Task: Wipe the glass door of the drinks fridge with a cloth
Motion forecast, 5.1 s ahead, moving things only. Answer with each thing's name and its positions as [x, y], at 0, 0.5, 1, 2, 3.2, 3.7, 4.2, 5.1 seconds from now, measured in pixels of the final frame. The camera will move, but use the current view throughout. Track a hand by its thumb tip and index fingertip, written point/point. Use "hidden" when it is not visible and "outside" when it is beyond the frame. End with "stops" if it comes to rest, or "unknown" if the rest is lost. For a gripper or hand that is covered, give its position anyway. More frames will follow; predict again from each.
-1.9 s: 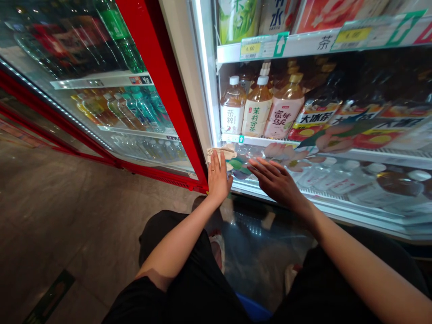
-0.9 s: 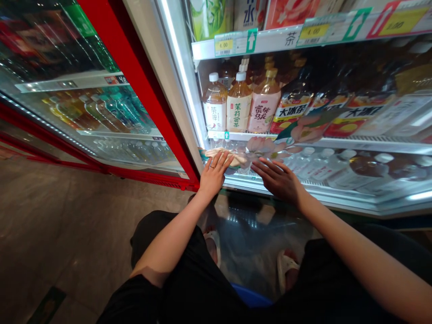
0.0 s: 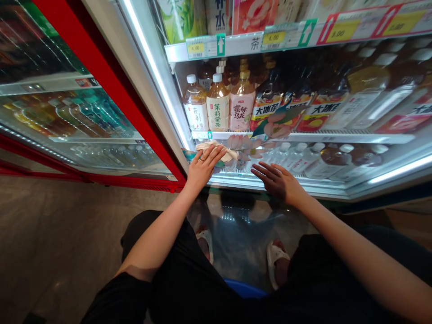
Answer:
beige cleaning cloth: [217, 150] [229, 153] [238, 152] [254, 151] [268, 156] [277, 157] [287, 155] [300, 157]
left hand: [212, 165]/[226, 149] [221, 167]/[236, 154] [229, 165]/[247, 152] [243, 164]/[265, 151] [257, 168]/[281, 157] [264, 169]/[291, 161] [271, 170]/[299, 157] [284, 172]/[315, 158]
right hand: [266, 179]/[253, 169] [270, 178]/[257, 169] [272, 179]/[257, 169] [294, 181]/[280, 170] [330, 189]/[317, 174] [328, 185]/[315, 171] [325, 186]/[312, 175] [342, 180]/[331, 170]

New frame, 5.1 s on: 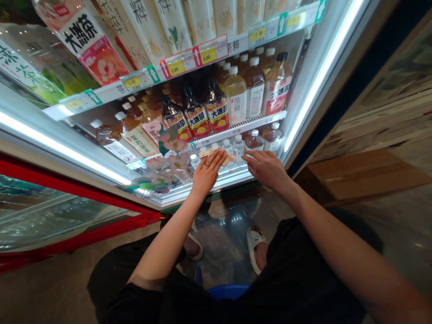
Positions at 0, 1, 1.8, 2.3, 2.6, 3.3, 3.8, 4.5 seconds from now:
beige cleaning cloth: [217, 156] [226, 154] [228, 152] [231, 151] [234, 148] [232, 149] [234, 149] [245, 142]
left hand: [213, 171]/[226, 153] [220, 169]/[235, 152] [224, 167]/[239, 151] [227, 166]/[241, 149] [228, 164]/[244, 147] [226, 164]/[244, 150] [228, 164]/[247, 153] [239, 157]/[256, 147]
right hand: [248, 163]/[241, 157] [252, 160]/[244, 154] [262, 158]/[255, 152] [264, 159]/[258, 153] [264, 158]/[257, 152] [266, 158]/[258, 152] [266, 157]/[258, 152] [271, 152]/[264, 147]

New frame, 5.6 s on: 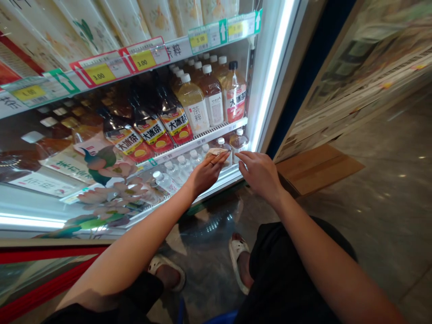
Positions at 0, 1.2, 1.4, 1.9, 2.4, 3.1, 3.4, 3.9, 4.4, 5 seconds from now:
beige cleaning cloth: [220, 155] [221, 153] [221, 153] [222, 155] [222, 153] [226, 153] [223, 151] [230, 147] [233, 147] [239, 143]
left hand: [216, 171]/[228, 159] [219, 171]/[228, 160] [220, 171]/[229, 160] [221, 170]/[228, 159] [219, 170]/[228, 159] [226, 168]/[232, 159] [223, 168]/[230, 158] [228, 163]/[237, 152] [232, 163]/[240, 154] [237, 160]/[244, 152]
right hand: [240, 160]/[234, 154] [244, 158]/[238, 151] [243, 158]/[237, 151] [243, 158]/[237, 151] [242, 159]/[236, 152] [243, 157]/[237, 150] [246, 157]/[240, 149] [255, 154]/[250, 147] [262, 151]/[256, 144] [271, 146]/[264, 140]

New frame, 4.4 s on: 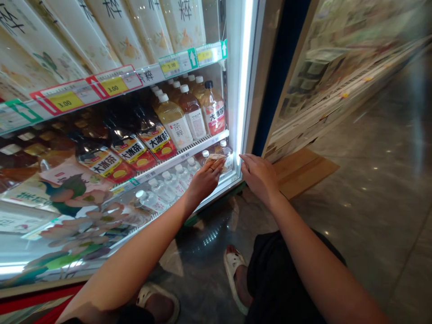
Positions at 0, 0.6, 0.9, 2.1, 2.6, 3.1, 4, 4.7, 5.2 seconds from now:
beige cleaning cloth: [217, 159] [222, 155] [230, 149] [244, 145] [247, 147] [245, 152] [237, 160] [229, 165] [224, 170]
left hand: [217, 176]/[224, 166] [222, 172]/[228, 163] [232, 164]/[239, 155] [244, 159]/[249, 149] [245, 159]/[254, 150] [244, 164]/[251, 156] [237, 174]/[245, 164] [229, 178]/[238, 169] [222, 183]/[232, 173]
right hand: [243, 163]/[238, 156] [251, 157]/[245, 151] [254, 155]/[247, 148] [266, 151]/[259, 146] [267, 150]/[260, 146] [267, 151]/[259, 147] [264, 151]/[257, 147] [259, 151]/[253, 146] [256, 152]/[251, 148]

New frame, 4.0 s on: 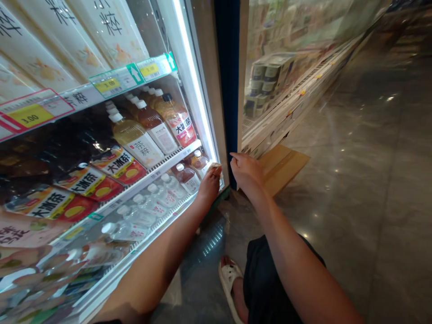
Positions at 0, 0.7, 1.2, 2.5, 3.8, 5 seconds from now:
beige cleaning cloth: [215, 168] [207, 175] [202, 181] [187, 193] [166, 212] [149, 231]
left hand: [217, 182]/[223, 171] [209, 189]/[217, 177] [202, 195]/[211, 183] [186, 210]/[195, 193] [165, 231]/[175, 210] [149, 250]/[159, 227]
right hand: [235, 158]/[229, 154] [230, 159]/[225, 154] [228, 161]/[223, 156] [210, 176]/[208, 172] [194, 191]/[194, 187] [192, 192]/[192, 187]

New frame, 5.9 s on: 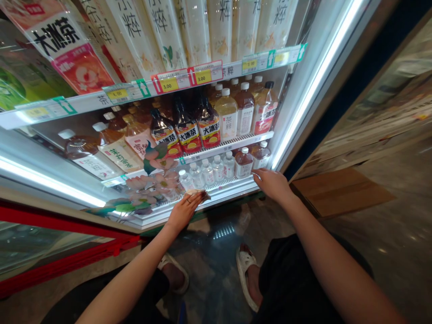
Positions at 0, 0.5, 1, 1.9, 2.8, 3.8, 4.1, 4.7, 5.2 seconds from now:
beige cleaning cloth: [197, 195] [193, 195] [189, 197] [194, 194] [225, 180] [206, 186] [200, 189] [185, 193] [186, 196]
left hand: [193, 207]/[202, 198] [188, 209]/[200, 197] [185, 210]/[197, 197] [189, 208]/[200, 196] [220, 193]/[233, 181] [200, 200]/[212, 188] [197, 200]/[208, 192] [182, 204]/[197, 197] [180, 208]/[195, 199]
right hand: [255, 174]/[251, 172] [254, 175]/[250, 173] [252, 176]/[249, 173] [252, 176]/[249, 173] [254, 176]/[250, 173] [244, 179]/[239, 178] [227, 186]/[221, 184] [216, 194]/[211, 190] [203, 198]/[198, 193]

